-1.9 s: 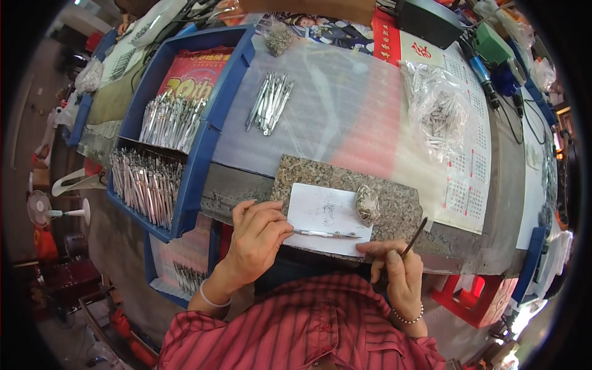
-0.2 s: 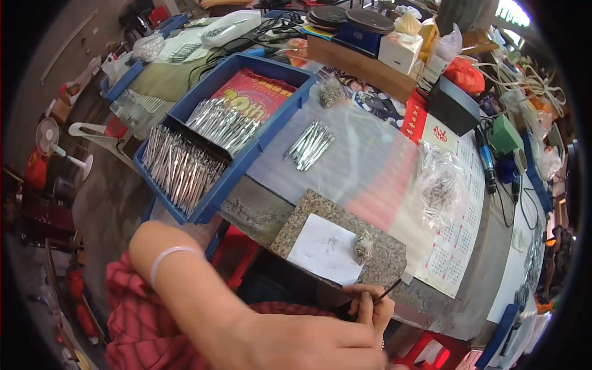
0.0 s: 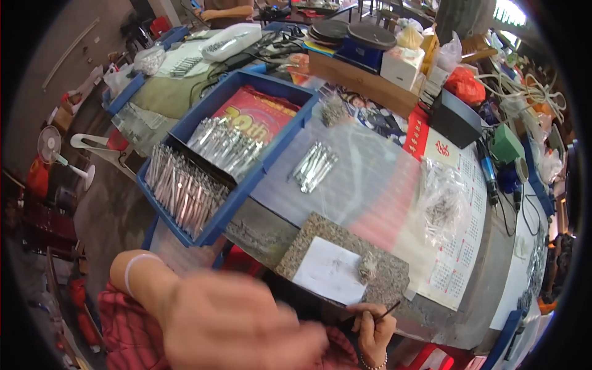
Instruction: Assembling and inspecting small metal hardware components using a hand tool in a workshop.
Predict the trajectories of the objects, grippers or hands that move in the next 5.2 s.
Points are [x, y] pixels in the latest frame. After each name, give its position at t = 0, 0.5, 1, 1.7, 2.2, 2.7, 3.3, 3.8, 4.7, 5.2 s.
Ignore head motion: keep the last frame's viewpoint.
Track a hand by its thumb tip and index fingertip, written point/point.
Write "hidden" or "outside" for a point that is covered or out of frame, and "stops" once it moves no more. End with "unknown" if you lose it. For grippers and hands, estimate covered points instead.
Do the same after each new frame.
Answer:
screwdriver with dark handle: [379, 317] [383, 323] [376, 320] [374, 321] [368, 322] [449, 227] [439, 217] [367, 321] [358, 330] [322, 342]
slim silver metal clip: hidden hidden hidden hidden hidden [288, 302] [282, 316] [321, 312] [314, 313] [314, 308]
small silver metal lever: hidden hidden hidden hidden hidden hidden hidden [337, 313] [322, 313] [315, 306]
left hand: [282, 350]/[308, 349] [347, 343]/[400, 361] [233, 233]/[262, 207] [234, 161]/[230, 154] [222, 122]/[220, 122] [285, 309]/[282, 301] [282, 323]/[290, 315] [328, 311]/[333, 307] [310, 293]/[323, 299] [313, 296]/[324, 303]
right hand: [366, 309]/[355, 308] [377, 313]/[369, 313] [364, 312]/[353, 310] [363, 311]/[355, 308] [358, 314]/[351, 311] [443, 239]/[442, 234] [435, 224]/[438, 222] [343, 322]/[344, 312] [329, 326]/[332, 318] [317, 325]/[323, 311]

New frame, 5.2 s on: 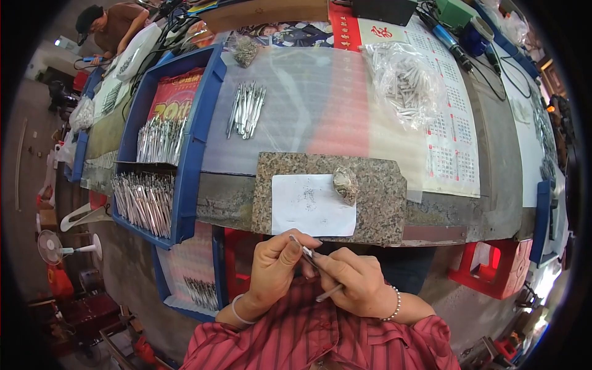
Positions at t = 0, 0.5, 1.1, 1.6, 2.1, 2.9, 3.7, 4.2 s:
screwdriver with dark handle: [334, 290] [349, 282] [382, 290] [376, 290] [351, 286] hidden [347, 264] [323, 262]
slim silver metal clip: [307, 255] [311, 264] [328, 262] [328, 264] [311, 263] [319, 240] [302, 225] [284, 223]
small silver metal lever: [308, 253] [313, 265] [330, 261] [330, 264] [313, 263] hidden hidden hidden
left hand: [295, 242]/[317, 245] [302, 261]/[320, 250] [246, 289]/[258, 298] [246, 304]/[247, 302] [242, 286]/[244, 283] [297, 245]/[293, 236] [294, 233]/[297, 224] [285, 225]/[280, 217]
right hand: [323, 272]/[317, 255] [323, 284]/[321, 262] [351, 277]/[343, 260] [347, 281]/[339, 264] [329, 281]/[322, 263] [348, 258]/[346, 226] [307, 260]/[319, 236] [283, 247]/[289, 231]

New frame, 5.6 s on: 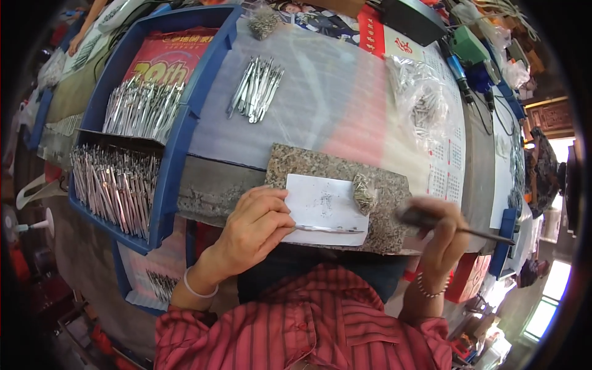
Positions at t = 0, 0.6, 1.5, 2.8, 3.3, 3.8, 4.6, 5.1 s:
screwdriver with dark handle: [453, 228] [392, 149] [399, 147] stops
slim silver metal clip: [326, 229] [318, 225] [361, 264] [358, 259] [361, 263] [242, 285] [152, 284] hidden
small silver metal lever: [339, 229] [332, 221] [371, 260] hidden hidden hidden hidden hidden
left hand: [288, 228]/[288, 222] [267, 238]/[268, 235] [322, 275]/[328, 273] [346, 272]/[349, 255] [343, 275]/[348, 259] [181, 284]/[177, 276] [163, 292]/[160, 289] [262, 241]/[266, 231]
right hand: [433, 209]/[416, 202] [411, 182]/[416, 173] [373, 262]/[363, 251] [353, 260]/[364, 256] [352, 263]/[358, 258] [322, 286]/[316, 275] [303, 292]/[304, 286] [297, 305]/[309, 296]

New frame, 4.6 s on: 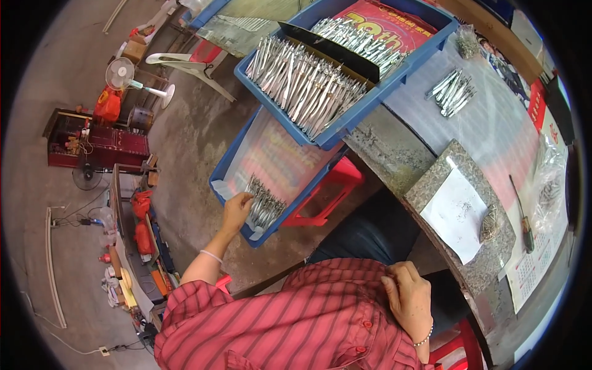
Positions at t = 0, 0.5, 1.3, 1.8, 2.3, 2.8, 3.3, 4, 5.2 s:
slim silver metal clip: hidden hidden hidden [451, 202] [441, 289] [447, 270] [443, 270] [435, 273] hidden
left hand: [251, 201]/[251, 197] [411, 205]/[422, 198] [419, 83]/[426, 72] [440, 212]/[455, 165] [423, 290]/[449, 265] [427, 280]/[447, 259] [427, 275]/[437, 265] [412, 272]/[424, 262] [370, 213]/[382, 204]
right hand: [387, 279]/[392, 274] [375, 286]/[388, 287] [386, 286]/[395, 284] [433, 284]/[432, 273] [458, 288]/[458, 279] [437, 274]/[448, 272] [434, 274]/[445, 271] [434, 274]/[427, 274] [372, 283]/[379, 275]

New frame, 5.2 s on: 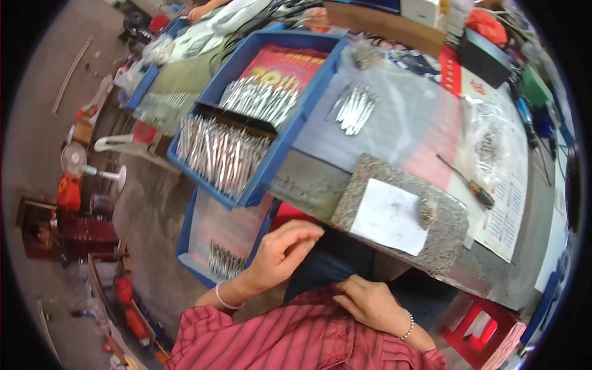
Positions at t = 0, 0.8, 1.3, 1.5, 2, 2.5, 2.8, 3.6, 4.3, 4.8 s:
slim silver metal clip: hidden [336, 95] [404, 248] [403, 261] [398, 267] [395, 265] [390, 262] hidden hidden hidden
left hand: [309, 243]/[317, 232] [320, 114]/[322, 99] [369, 269]/[372, 228] [368, 281]/[375, 242] [384, 277]/[397, 256] [382, 278]/[386, 263] [377, 273]/[381, 258] [237, 269]/[236, 266] [325, 189]/[330, 176] [304, 110]/[310, 90]
right hand: [339, 301]/[342, 292] [347, 298]/[353, 291] [411, 263]/[415, 246] [410, 264]/[414, 254] [391, 271]/[400, 269] [388, 264]/[395, 266] [384, 264]/[391, 260] [340, 275]/[345, 269] [336, 295]/[343, 286] [341, 289]/[350, 280]

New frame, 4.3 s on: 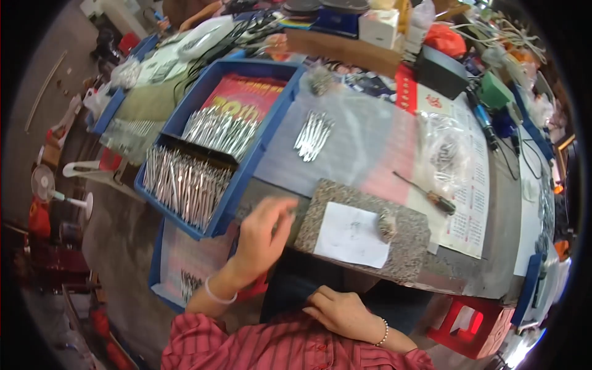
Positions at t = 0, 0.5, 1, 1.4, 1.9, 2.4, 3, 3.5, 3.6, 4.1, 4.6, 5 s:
slim silver metal clip: hidden hidden hidden hidden [298, 123] [366, 257] [379, 273] [373, 269] [369, 270] [366, 272] [358, 275] [184, 278]
left hand: [287, 215]/[290, 202] [264, 138]/[269, 119] [272, 134]/[274, 118] [292, 137]/[289, 118] [287, 139]/[279, 118] [344, 279]/[345, 237] [367, 283]/[374, 267] [359, 285]/[362, 273] [357, 284]/[360, 272] [352, 288]/[354, 276] [340, 288]/[343, 276] [198, 287]/[197, 284]
right hand: [310, 312]/[315, 304] [313, 307]/[322, 297] [311, 308]/[318, 299] [320, 310]/[326, 303] [320, 311]/[326, 302] [382, 267]/[376, 252] [365, 278]/[377, 274] [363, 275]/[370, 276] [362, 275]/[367, 276] [359, 278]/[362, 277] [355, 279]/[354, 281] [321, 292]/[321, 286]

